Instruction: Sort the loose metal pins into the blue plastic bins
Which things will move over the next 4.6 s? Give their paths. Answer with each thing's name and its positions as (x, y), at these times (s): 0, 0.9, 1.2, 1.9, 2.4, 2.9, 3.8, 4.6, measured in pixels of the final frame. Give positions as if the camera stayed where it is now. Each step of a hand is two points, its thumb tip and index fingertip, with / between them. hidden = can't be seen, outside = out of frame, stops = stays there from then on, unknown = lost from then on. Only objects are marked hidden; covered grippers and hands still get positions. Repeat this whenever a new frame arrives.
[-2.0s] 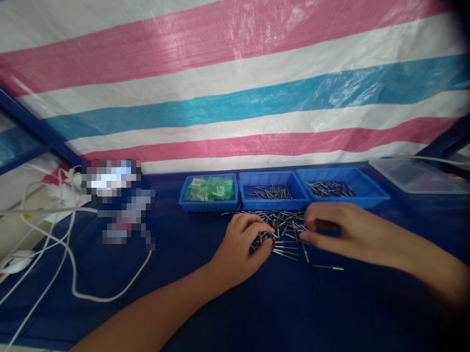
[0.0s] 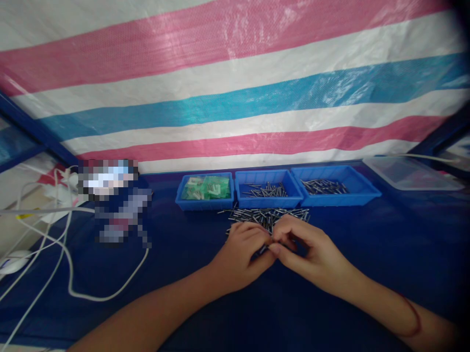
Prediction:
thin metal pin: (267, 245) (284, 207) hidden hidden hidden hidden hidden hidden
left hand: (278, 254)/(278, 256) (259, 234)/(260, 225) (263, 239)/(269, 238) (261, 239)/(265, 229) (262, 239)/(268, 232) (263, 242)/(269, 236) (271, 246)/(271, 244) (273, 250)/(273, 246)
right hand: (274, 245)/(281, 251) (293, 211)/(291, 214) (330, 181)/(335, 184) (270, 254)/(263, 252) (277, 252)/(279, 249) (278, 245)/(278, 249) (281, 246)/(270, 240) (278, 244)/(274, 243)

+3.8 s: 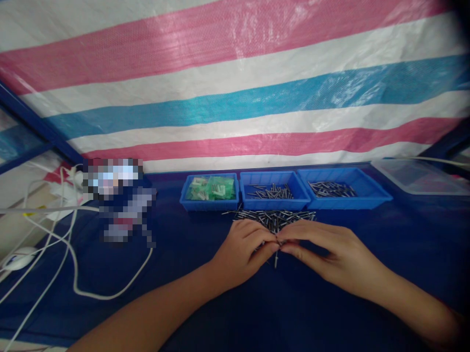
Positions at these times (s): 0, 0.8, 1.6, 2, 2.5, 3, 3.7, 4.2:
thin metal pin: (279, 242) (278, 242) (327, 174) hidden hidden hidden hidden hidden
left hand: (278, 248)/(278, 246) (281, 253)/(280, 248) (279, 257)/(279, 244) (279, 260)/(281, 250) (275, 252)/(274, 250) (270, 246)/(274, 245) (272, 241)/(274, 239) (277, 248)/(276, 241)
right hand: (289, 249)/(277, 242) (286, 247)/(282, 245) (337, 181)/(337, 185) (334, 184)/(337, 181) (284, 257)/(283, 260) (284, 247)/(281, 252) (287, 242)/(281, 237) (285, 238)/(284, 240)

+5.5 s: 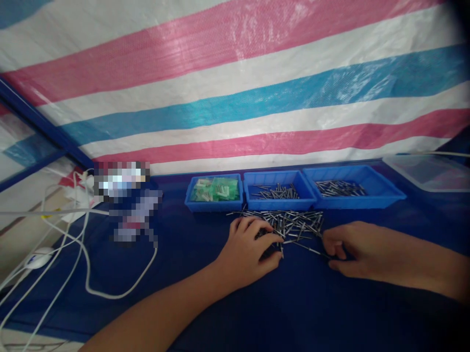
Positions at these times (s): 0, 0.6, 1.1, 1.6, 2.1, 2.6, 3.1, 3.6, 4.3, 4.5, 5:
thin metal pin: hidden (298, 247) (284, 251) (298, 246) (329, 175) hidden hidden hidden hidden hidden hidden
thin metal pin: hidden hidden hidden hidden hidden hidden hidden (290, 233) (287, 240) (286, 244) (295, 209)
left hand: (280, 256)/(284, 244) (297, 272)/(293, 248) (292, 263)/(288, 258) (288, 254)/(283, 249) (289, 263)/(287, 242) (289, 266)/(286, 253) (283, 249)/(283, 246) (278, 240)/(283, 240) (283, 249)/(286, 241) (284, 250)/(284, 244) (282, 248)/(280, 231)

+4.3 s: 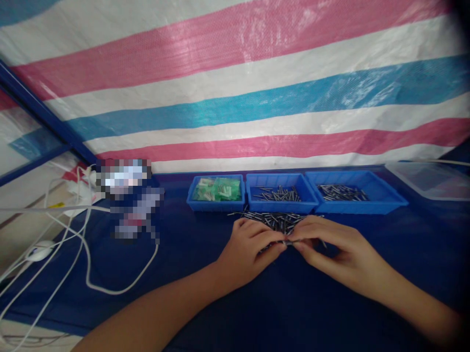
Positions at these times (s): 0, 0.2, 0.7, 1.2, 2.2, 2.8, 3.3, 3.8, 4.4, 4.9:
thin metal pin: (289, 242) (288, 246) (297, 211) hidden hidden hidden hidden hidden hidden hidden
thin metal pin: hidden hidden hidden hidden hidden hidden (286, 246) (285, 232) hidden hidden
left hand: (284, 250)/(287, 242) (286, 252)/(285, 245) (283, 249)/(282, 233) (279, 253)/(280, 250) (283, 249)/(278, 244) (285, 249)/(285, 248) (287, 252)/(285, 247) (281, 245)/(279, 234) (288, 264)/(282, 252) (279, 252)/(278, 250)
right hand: (298, 247)/(291, 246) (298, 249)/(291, 248) (312, 220)/(307, 219) (331, 196)/(330, 192) (286, 248)/(276, 244) (280, 255)/(272, 256) (283, 251)/(275, 251) (298, 235)/(295, 235) (335, 197)/(331, 186) (291, 248)/(285, 246)

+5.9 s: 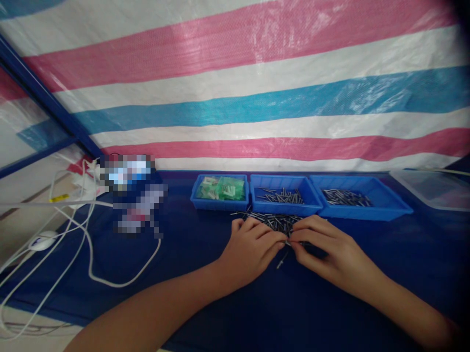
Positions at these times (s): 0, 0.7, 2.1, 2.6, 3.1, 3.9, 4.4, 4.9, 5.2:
thin metal pin: hidden hidden (315, 259) (304, 255) (300, 252) (293, 245) (340, 186) hidden hidden
left hand: (284, 246)/(285, 242) (290, 252)/(286, 246) (290, 261)/(298, 255) (289, 259)/(297, 255) (300, 264)/(299, 251) (292, 253)/(283, 250) (277, 236)/(279, 226) (256, 267)/(237, 255) (248, 257)/(242, 261)

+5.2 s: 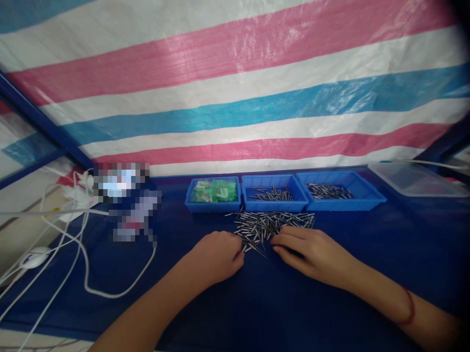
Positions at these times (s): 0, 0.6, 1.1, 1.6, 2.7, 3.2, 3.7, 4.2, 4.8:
thin metal pin: hidden (258, 232) (265, 230) (273, 227) hidden hidden hidden hidden hidden
thin metal pin: hidden hidden hidden hidden hidden (263, 227) (267, 226) (268, 228) (304, 185)
left hand: (243, 256)/(238, 260) (255, 238)/(253, 240) (265, 226)/(262, 230) (267, 231)/(267, 227) (268, 260)/(264, 252) (261, 229)/(261, 231) (265, 232)/(270, 232) (269, 235)/(265, 233) (267, 240)/(264, 230)
right hand: (280, 250)/(271, 249) (263, 239)/(261, 243) (269, 234)/(266, 240) (276, 232)/(271, 232) (304, 203)/(302, 201) (272, 232)/(265, 233) (273, 227)/(271, 231) (272, 231)/(270, 234) (314, 193)/(313, 198)

